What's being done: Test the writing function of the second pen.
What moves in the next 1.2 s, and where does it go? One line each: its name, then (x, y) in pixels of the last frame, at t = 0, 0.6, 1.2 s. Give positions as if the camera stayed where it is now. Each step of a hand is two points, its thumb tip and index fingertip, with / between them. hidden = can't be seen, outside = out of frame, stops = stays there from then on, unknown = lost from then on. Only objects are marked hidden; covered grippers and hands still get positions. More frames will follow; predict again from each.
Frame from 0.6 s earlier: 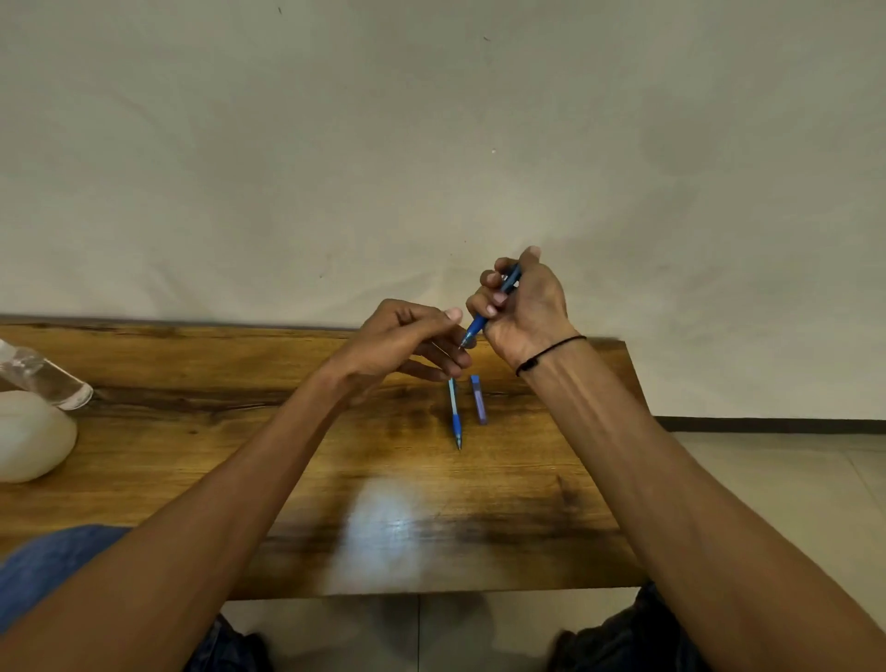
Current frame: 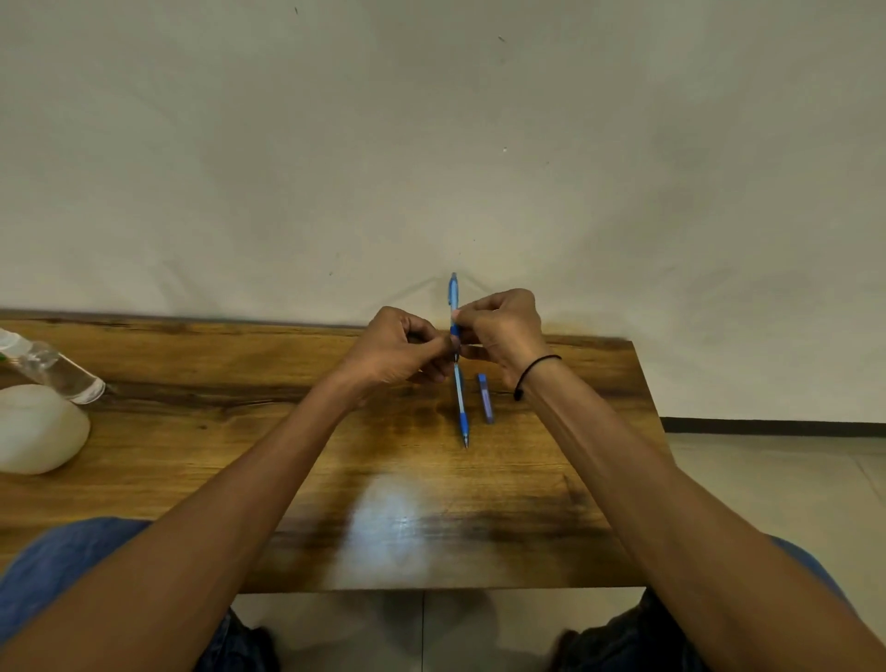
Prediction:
blue pen: (454, 314) (440, 388) (431, 397)
left hand: (454, 340)/(454, 354) (417, 352)/(409, 364) (400, 346)/(393, 351)
right hand: (454, 318)/(459, 320) (439, 384)/(449, 381) (441, 381)/(446, 382)

